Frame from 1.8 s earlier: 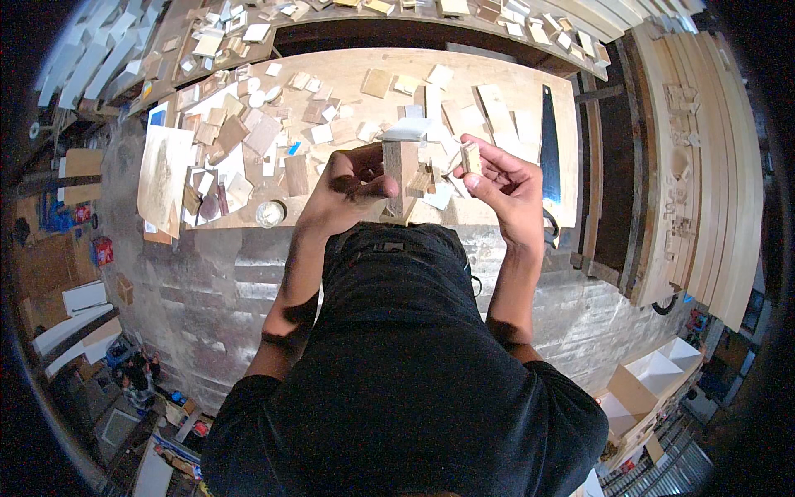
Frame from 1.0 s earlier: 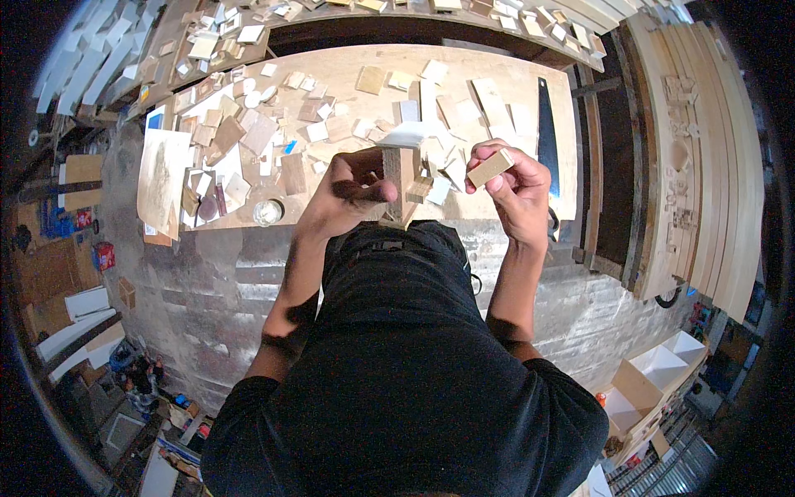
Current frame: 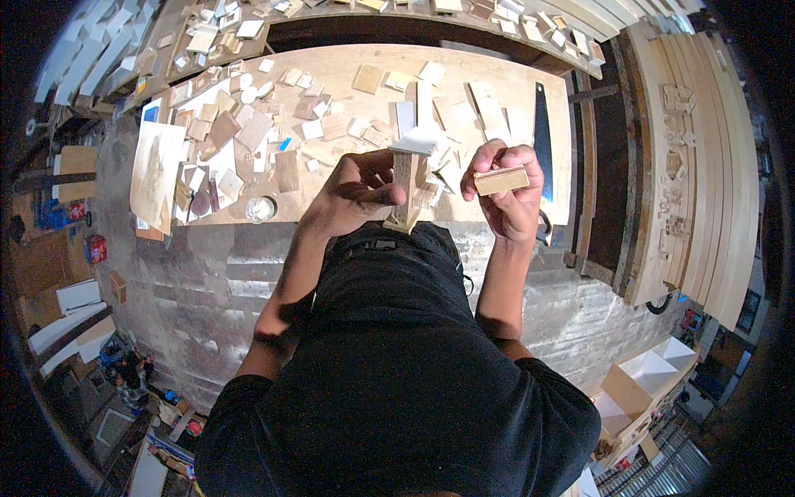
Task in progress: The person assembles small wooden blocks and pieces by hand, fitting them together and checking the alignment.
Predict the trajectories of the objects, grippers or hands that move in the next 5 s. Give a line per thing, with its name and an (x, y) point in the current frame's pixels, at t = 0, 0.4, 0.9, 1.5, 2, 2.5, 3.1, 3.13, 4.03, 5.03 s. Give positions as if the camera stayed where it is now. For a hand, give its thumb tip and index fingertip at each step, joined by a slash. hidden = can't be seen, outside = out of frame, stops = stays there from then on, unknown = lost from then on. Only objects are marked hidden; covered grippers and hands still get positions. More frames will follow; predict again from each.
wooden assembly with white top panel: (411, 176) (416, 179) (416, 178) (420, 171) (421, 174) (419, 176) (415, 173) (412, 173) (358, 163) (194, 220)
small layered wooden block: (502, 180) (451, 176) (431, 178) (433, 173) (434, 177) (435, 180) (433, 174) (434, 174) (511, 164) hidden
left hand: (409, 202)/(410, 168) (420, 198)/(415, 171) (421, 196)/(417, 173) (427, 199)/(417, 165) (426, 207)/(423, 134) (430, 210)/(424, 153) (426, 203)/(416, 160) (422, 201)/(412, 160) (339, 181)/(343, 143) (167, 238)/(195, 191)
right hand: (500, 194)/(500, 160) (459, 180)/(449, 161) (446, 180)/(445, 163) (443, 178)/(448, 163) (437, 189)/(450, 163) (435, 194)/(452, 168) (434, 189)/(453, 162) (439, 189)/(457, 161) (534, 154)/(494, 168) outside

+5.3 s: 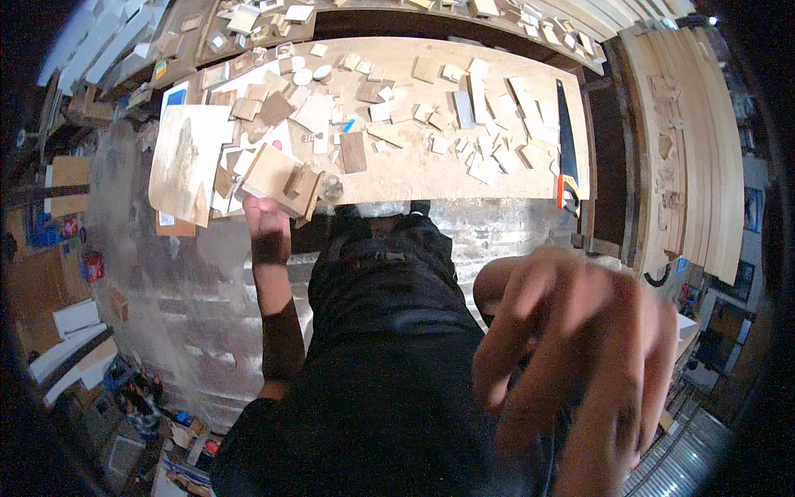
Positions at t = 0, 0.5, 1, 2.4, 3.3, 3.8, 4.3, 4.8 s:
wooden assembly with white top panel: (280, 181) (273, 174) (294, 157) (296, 172) (304, 171) (313, 165) (310, 164) (321, 159)
small layered wooden block: hidden hidden hidden hidden (326, 155) (307, 158) (312, 155) (315, 147)
left hand: (255, 188)/(270, 150) (250, 193)/(261, 146) (272, 173)/(280, 138) (278, 180)/(298, 166) (289, 202)/(305, 164) (313, 199)/(302, 146) (314, 198)/(303, 143) (327, 190)/(315, 162)
right hand: (630, 440)/(593, 438) (505, 188)/(490, 194) (703, 314)/(697, 267) unknown

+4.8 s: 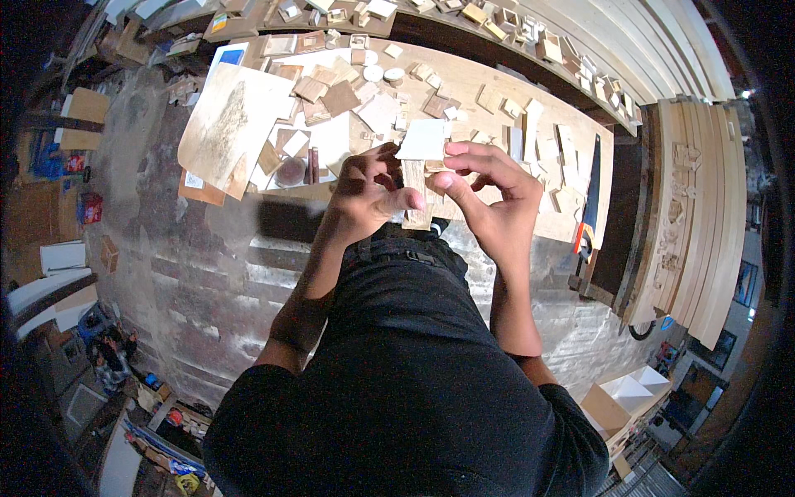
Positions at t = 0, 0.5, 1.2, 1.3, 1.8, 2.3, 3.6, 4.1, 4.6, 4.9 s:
wooden assembly with white top panel: (419, 171) (433, 170) (472, 184) (477, 183) (511, 182) (520, 178) (454, 187) stops
small layered wooden block: (439, 164) (450, 164) (511, 181) (516, 180) (545, 180) (544, 178) (588, 207) (587, 210) (585, 206) (582, 204)
left hand: (416, 202)/(412, 172) (442, 194)/(419, 180) (480, 213)/(471, 172) (490, 215)/(474, 167) (511, 208)/(499, 193) (527, 202)/(515, 190) (453, 191)/(450, 179) (457, 198)/(457, 181) (458, 196)/(464, 175) (450, 202)/(449, 170)
right hand: (438, 179)/(449, 164) (458, 174)/(461, 165) (518, 201)/(529, 191) (523, 201)/(536, 190) (547, 197)/(558, 188) (546, 193)/(553, 180) (590, 212)/(589, 212) (590, 216)/(588, 215) (588, 212)/(587, 211) (584, 211)/(583, 210)

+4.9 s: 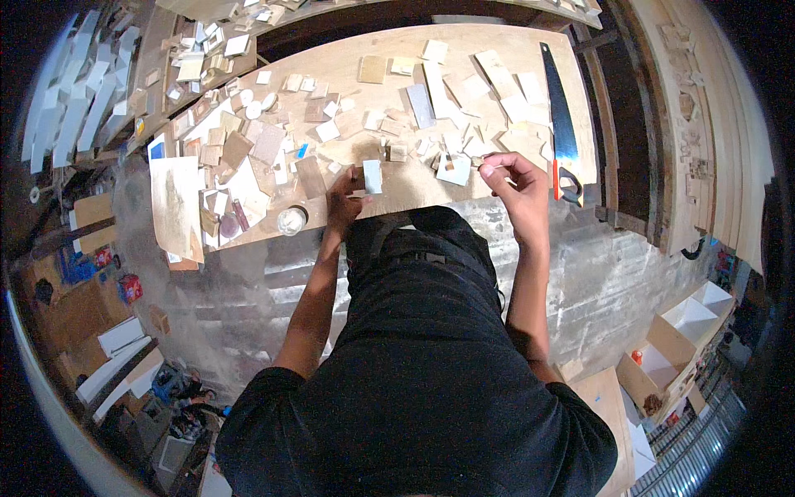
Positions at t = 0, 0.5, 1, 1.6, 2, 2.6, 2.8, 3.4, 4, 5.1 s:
small layered wooden block: (478, 162) (464, 163) (377, 183) (292, 232) (274, 278) (279, 264) (288, 266) (293, 263) (286, 264) (273, 266)
left hand: (372, 196)/(357, 165) (270, 271)/(259, 233) (214, 478)/(228, 496) (216, 384)/(216, 365) (275, 292)/(268, 267) (273, 268)/(272, 261) (284, 265)/(289, 263) (289, 260)/(296, 261) (287, 268)/(286, 257) (271, 270)/(274, 256)
right hand: (482, 170)/(485, 168) (489, 159)/(473, 162) (398, 174)/(386, 180) (297, 228)/(300, 227) (274, 264)/(273, 269) (278, 251)/(285, 261) (280, 256)/(286, 260) (288, 254)/(289, 259) (297, 260)/(292, 255) (277, 265)/(271, 257)

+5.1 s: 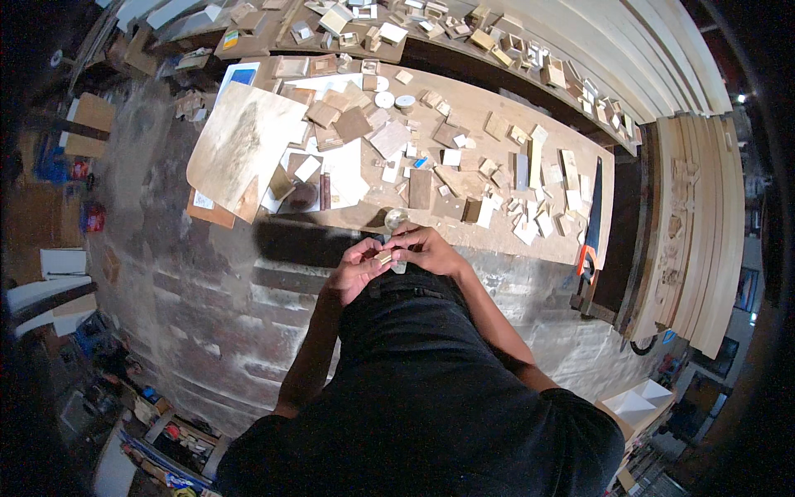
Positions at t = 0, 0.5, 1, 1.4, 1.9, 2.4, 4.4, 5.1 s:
small layered wooden block: (384, 257) (350, 259) (351, 266) (338, 255) (327, 251) (325, 249) (372, 265) (381, 250)
thin wooden glue stick: hidden (415, 214) hidden hidden hidden hidden hidden (427, 236)
left hand: (377, 260)/(384, 247) (352, 270)/(350, 248) (355, 276)/(351, 255) (342, 266)/(337, 244) (331, 263)/(325, 243) (330, 260)/(325, 240) (366, 299)/(370, 236) (383, 280)/(373, 228)
right hand: (394, 257)/(386, 246) (417, 221)/(419, 212) (411, 220)/(409, 215) (410, 215)/(411, 211) (403, 214)/(408, 206) (402, 215)/(405, 210) (408, 223)/(406, 217) (444, 236)/(440, 233)

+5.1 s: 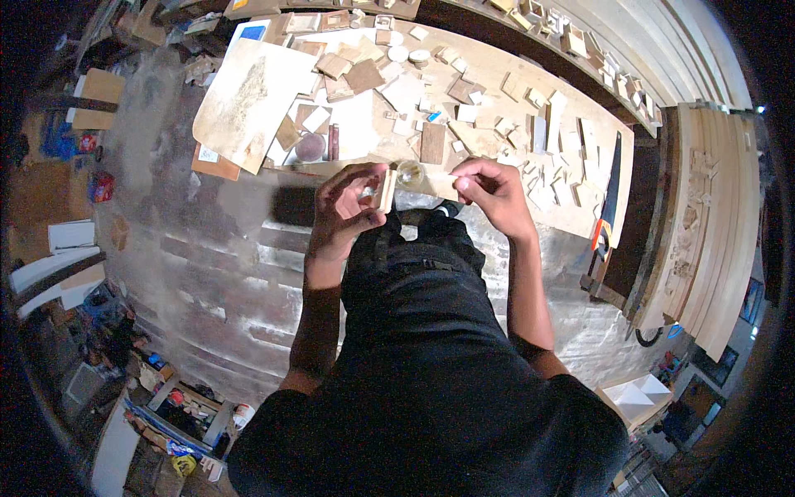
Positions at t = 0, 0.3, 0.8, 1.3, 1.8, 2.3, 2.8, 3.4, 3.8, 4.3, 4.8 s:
small layered wooden block: (386, 190) (418, 191) (431, 192) (428, 195) (357, 182) (329, 200) (327, 200) (338, 182) (369, 164) (390, 167) (400, 168)
thin wooden glue stick: (437, 181) (455, 190) (461, 199) (462, 193) (428, 165) (413, 170) (417, 170) (421, 170) (414, 158) (417, 168) (430, 168)
left hand: (387, 221)/(378, 166) (418, 221)/(412, 161) (426, 224)/(427, 163) (425, 230)/(426, 164) (360, 209)/(349, 162) (333, 221)/(318, 184) (331, 221)/(315, 184) (342, 201)/(329, 166) (371, 185)/(361, 145) (391, 195)/(389, 142) (402, 197)/(400, 142)
right hand: (456, 182)/(452, 179) (474, 195)/(474, 182) (479, 209)/(482, 193) (476, 205)/(483, 189) (447, 172)/(449, 167) (422, 174)/(426, 173) (423, 176)/(428, 176) (428, 169)/(430, 165) (431, 162)/(428, 153) (435, 174)/(434, 164) (450, 177)/(449, 167)

